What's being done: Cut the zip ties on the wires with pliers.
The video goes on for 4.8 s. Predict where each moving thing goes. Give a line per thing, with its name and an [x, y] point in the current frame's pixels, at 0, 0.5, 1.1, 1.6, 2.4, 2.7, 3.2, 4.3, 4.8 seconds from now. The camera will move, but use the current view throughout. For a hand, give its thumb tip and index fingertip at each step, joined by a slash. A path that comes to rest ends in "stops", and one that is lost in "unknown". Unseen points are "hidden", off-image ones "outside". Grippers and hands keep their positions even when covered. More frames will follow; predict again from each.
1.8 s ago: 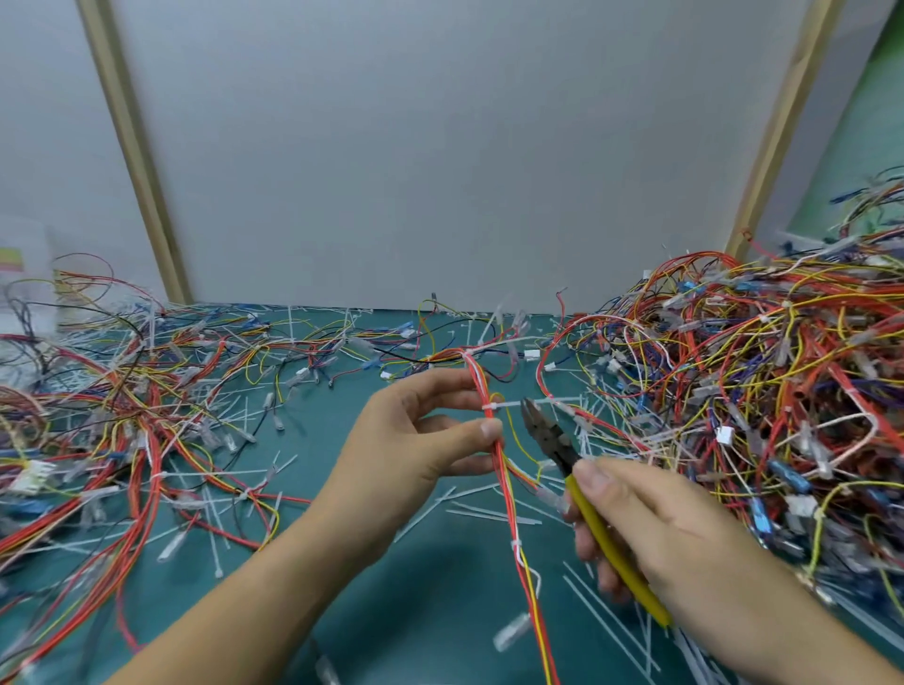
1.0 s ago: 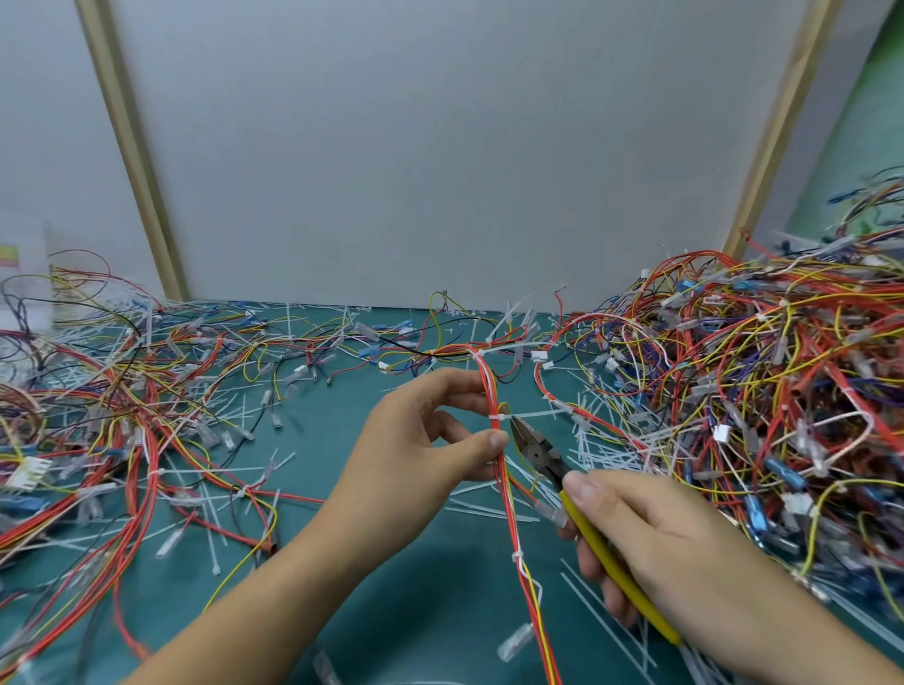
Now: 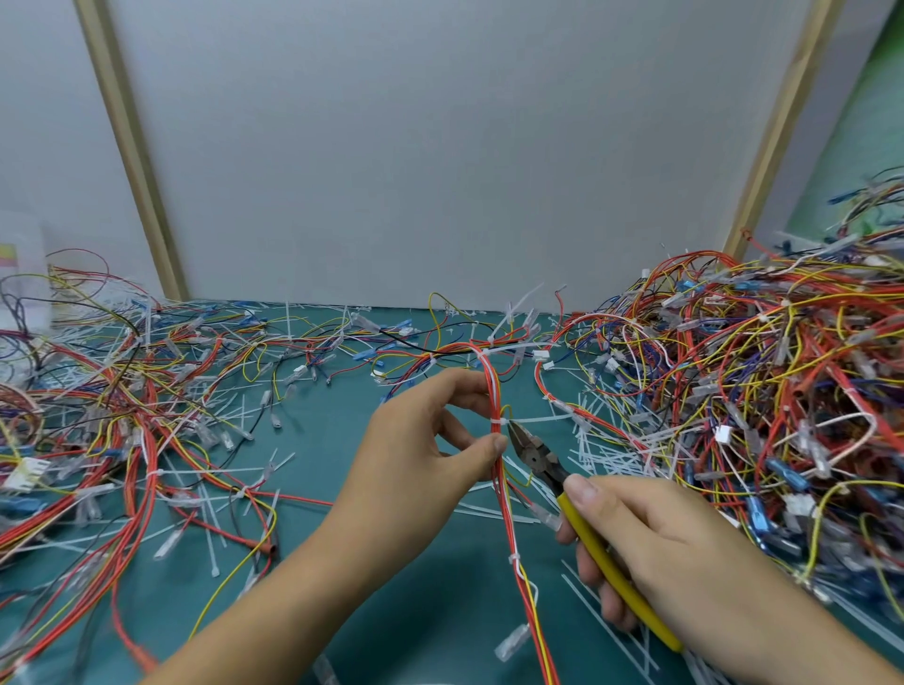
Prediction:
yellow-handled cutting pliers: [565, 500] [565, 500] [571, 502] [648, 408] [587, 449] [578, 454] [609, 442] [575, 494] [585, 498]
red and yellow wire harness: [504, 490] [505, 489] [509, 495] [528, 517] [540, 520] [525, 526] [505, 491] [512, 492] [516, 497]
left hand: [500, 439]/[506, 397] [501, 438]/[506, 397] [508, 447]/[516, 405] [531, 479]/[542, 445] [558, 480]/[549, 481] [533, 482]/[540, 477] [506, 449]/[509, 405] [512, 444]/[502, 389] [521, 449]/[511, 395]
right hand: [567, 477]/[559, 538] [569, 476]/[559, 537] [576, 472]/[579, 543] [614, 445]/[588, 421] [560, 474]/[557, 484] [556, 477]/[563, 499] [602, 424]/[570, 463] [577, 455]/[563, 525] [589, 452]/[577, 534]

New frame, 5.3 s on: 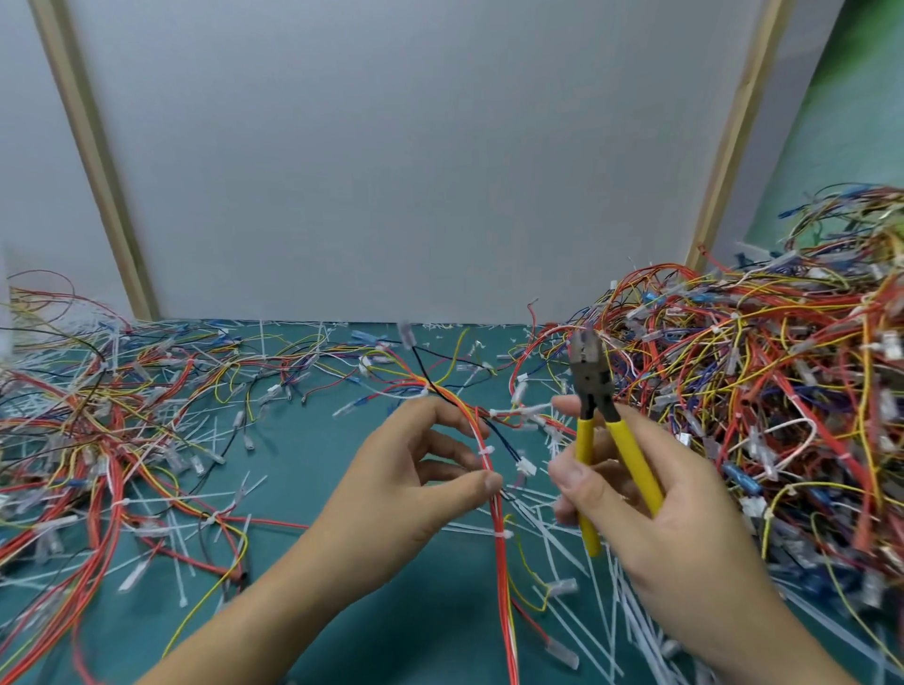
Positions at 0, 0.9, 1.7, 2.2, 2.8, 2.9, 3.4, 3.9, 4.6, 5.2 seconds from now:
yellow-handled cutting pliers: [599, 424] [580, 432] [560, 445] [563, 439] [571, 428] [575, 426] [586, 423] [543, 479] [533, 492] [536, 494]
red and yellow wire harness: [497, 516] [526, 531] [511, 561] [524, 558] [526, 558] [528, 560] [546, 548] [532, 519] [536, 524] [538, 529]
left hand: [501, 485]/[483, 440] [499, 440]/[501, 427] [520, 479]/[505, 501] [504, 467]/[482, 487] [502, 467]/[503, 493] [509, 464]/[505, 493] [510, 492]/[509, 468] [468, 448]/[462, 431] [473, 444]/[465, 425] [479, 451]/[470, 431]
right hand: [554, 458]/[552, 418] [562, 438]/[552, 454] [538, 470]/[527, 455] [524, 477]/[526, 447] [524, 472]/[537, 449] [528, 471]/[542, 447] [544, 462]/[550, 441] [548, 463]/[542, 510] [533, 480]/[559, 529] [538, 477]/[567, 532]

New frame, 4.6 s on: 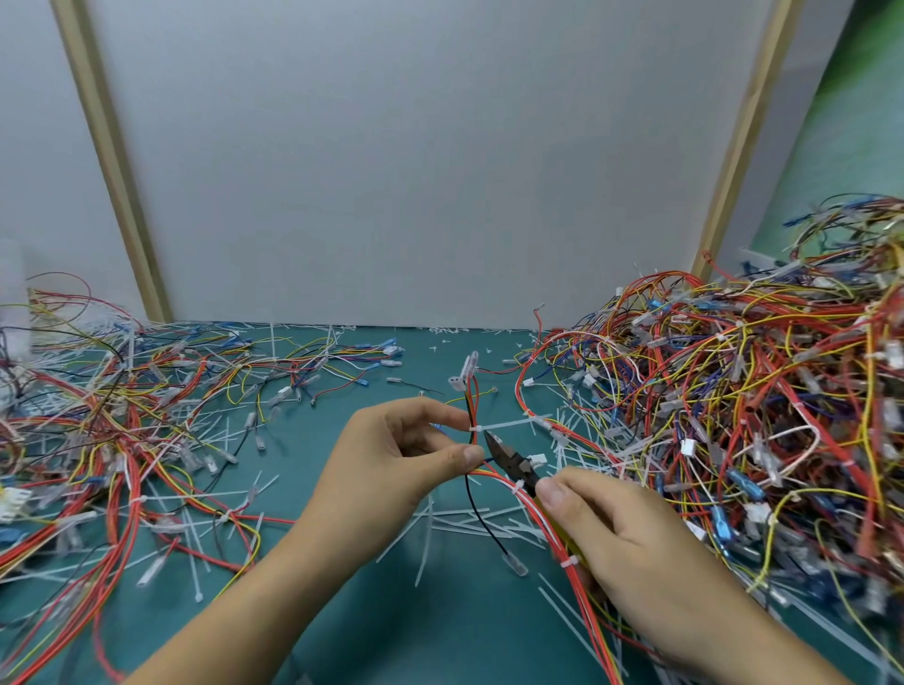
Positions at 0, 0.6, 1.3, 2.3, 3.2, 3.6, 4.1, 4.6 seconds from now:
yellow-handled cutting pliers: [541, 494] [544, 496] [609, 437] [565, 452] [576, 473] [552, 437] [546, 422] [530, 462]
red and yellow wire harness: [544, 525] [546, 530] [514, 558] [534, 527] outside outside [498, 678] [476, 657]
left hand: [482, 447]/[475, 428] [488, 453]/[480, 434] [439, 427]/[391, 459] [471, 447]/[467, 441] [432, 484]/[437, 451] [467, 461]/[435, 427] [459, 466]/[399, 414] [459, 531]/[425, 462]
right hand: [541, 482]/[567, 531] [546, 480]/[574, 534] [570, 437]/[564, 451] [534, 477]/[529, 472] [518, 522]/[521, 502] [497, 498]/[491, 471] [491, 456]/[491, 444] [490, 490]/[488, 481]

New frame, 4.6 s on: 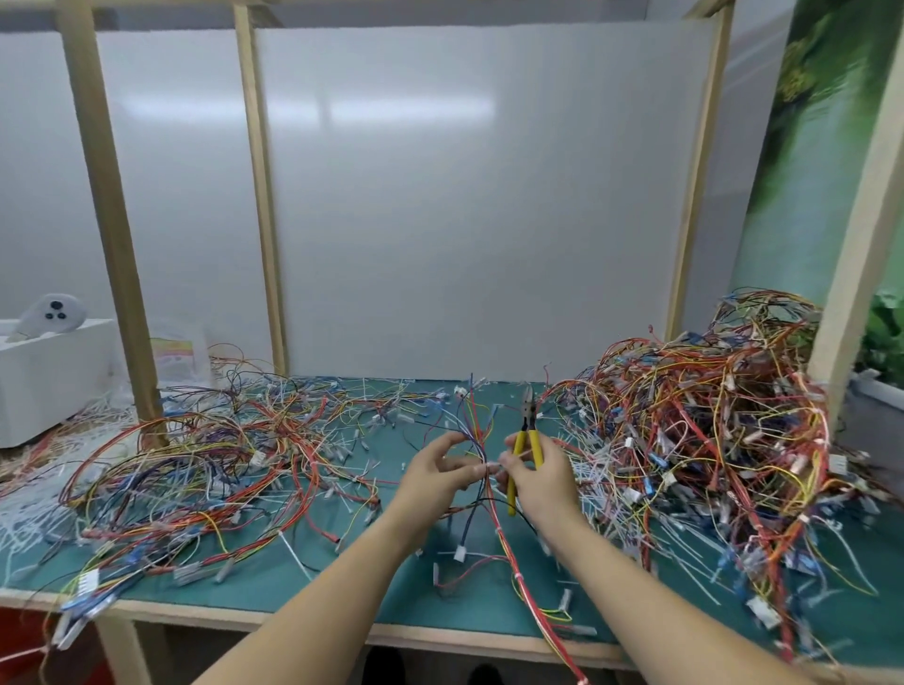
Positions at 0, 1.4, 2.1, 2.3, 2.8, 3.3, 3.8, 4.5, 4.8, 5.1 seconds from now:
yellow-handled cutting pliers: [527, 438] [496, 468] [497, 468] [499, 466] [551, 412] [542, 423] [554, 417] [557, 416] [549, 419] [579, 388]
red and yellow wire harness: [499, 534] [483, 507] [486, 509] [485, 509] [484, 530] [487, 551] [471, 526] [475, 534] [471, 536] [478, 526]
left hand: [489, 464]/[472, 434] [458, 443]/[443, 420] [461, 443]/[444, 420] [460, 446]/[443, 422] [492, 480]/[511, 464] [507, 483]/[513, 481] [454, 441]/[453, 476] [465, 474]/[470, 471] [452, 437]/[448, 444] [438, 427]/[432, 423]
right hand: [506, 454]/[504, 447] [494, 454]/[513, 491] [492, 453]/[513, 490] [497, 453]/[511, 491] [535, 406]/[527, 415] [524, 442]/[520, 433] [538, 434]/[532, 425] [539, 434]/[534, 425] [535, 438]/[528, 429] [567, 382]/[557, 393]

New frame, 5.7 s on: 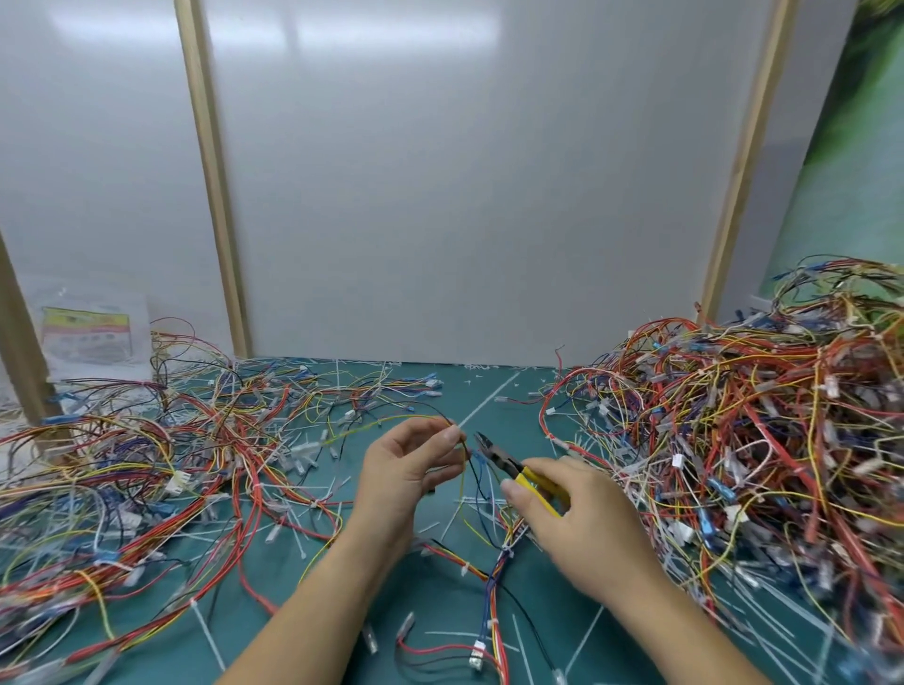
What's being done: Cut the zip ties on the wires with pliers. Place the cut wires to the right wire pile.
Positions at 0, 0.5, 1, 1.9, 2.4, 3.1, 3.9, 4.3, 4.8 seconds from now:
yellow-handled cutting pliers: [525, 479] [546, 450] [558, 455] [533, 490] [537, 487] [594, 437] [564, 549] stops
red and yellow wire harness: [493, 579] [509, 588] [515, 594] [514, 589] [513, 590] [514, 565] [490, 361] [510, 299] [592, 293]
left hand: [459, 433]/[454, 429] [489, 465]/[480, 450] [506, 479]/[500, 456] [480, 451]/[471, 424] [487, 456]/[477, 428] [510, 571]/[455, 557] [381, 85]/[382, 133] [379, 119]/[386, 136] [502, 365]/[503, 368]
right hand: [505, 480]/[514, 471] [516, 461]/[516, 464] [532, 455]/[534, 476] [508, 485]/[550, 522] [512, 481]/[554, 521] [571, 421]/[572, 467] [517, 452]/[515, 471] [559, 355]/[510, 382] [618, 319]/[569, 300]

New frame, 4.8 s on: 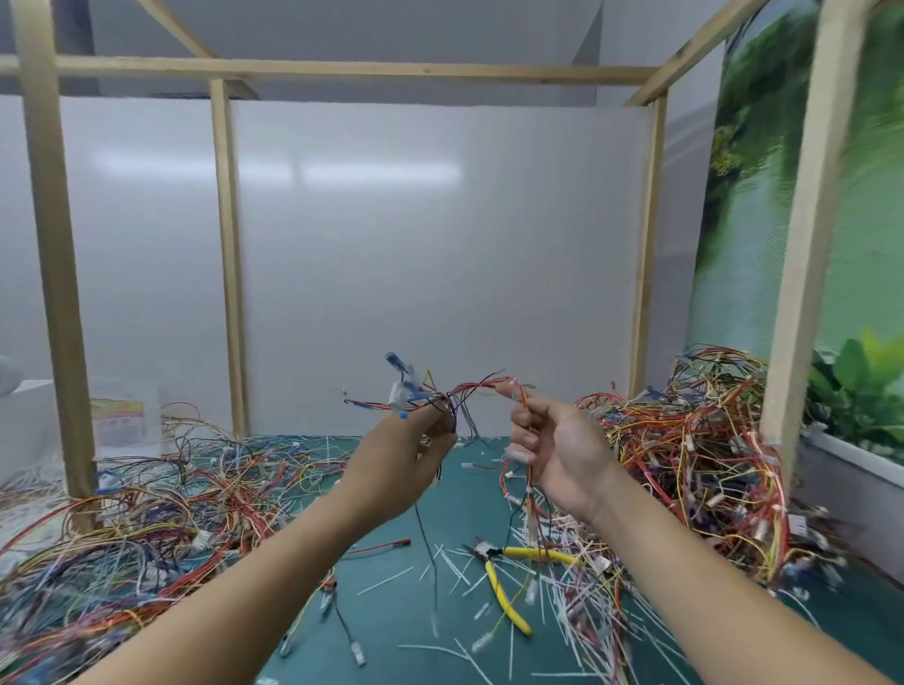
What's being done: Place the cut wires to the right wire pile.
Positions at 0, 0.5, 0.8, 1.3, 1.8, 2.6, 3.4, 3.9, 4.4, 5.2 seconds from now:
red and yellow wire harness: [497, 387] [502, 444] [532, 413] [690, 389] [694, 371] hidden hidden hidden hidden hidden
red wire harness with white connectors: hidden hidden hidden hidden hidden [342, 543] [443, 396] [458, 562] [456, 414] [479, 410]
left hand: [450, 433]/[452, 435] [466, 475]/[475, 465] [492, 495]/[485, 495] [417, 532]/[406, 540] [256, 540]/[248, 500] [390, 608]/[415, 596] [255, 515]/[233, 512] [370, 556]/[356, 535] [320, 556]/[293, 514] [333, 490]/[328, 465]
right hand: [524, 400]/[495, 388] [466, 392]/[457, 398] [514, 398]/[499, 390] [651, 347]/[684, 349] [467, 516]/[491, 525] [331, 525]/[353, 540] [446, 354]/[435, 363] [407, 483]/[417, 478] [387, 383]/[411, 407] [418, 376]/[420, 401]

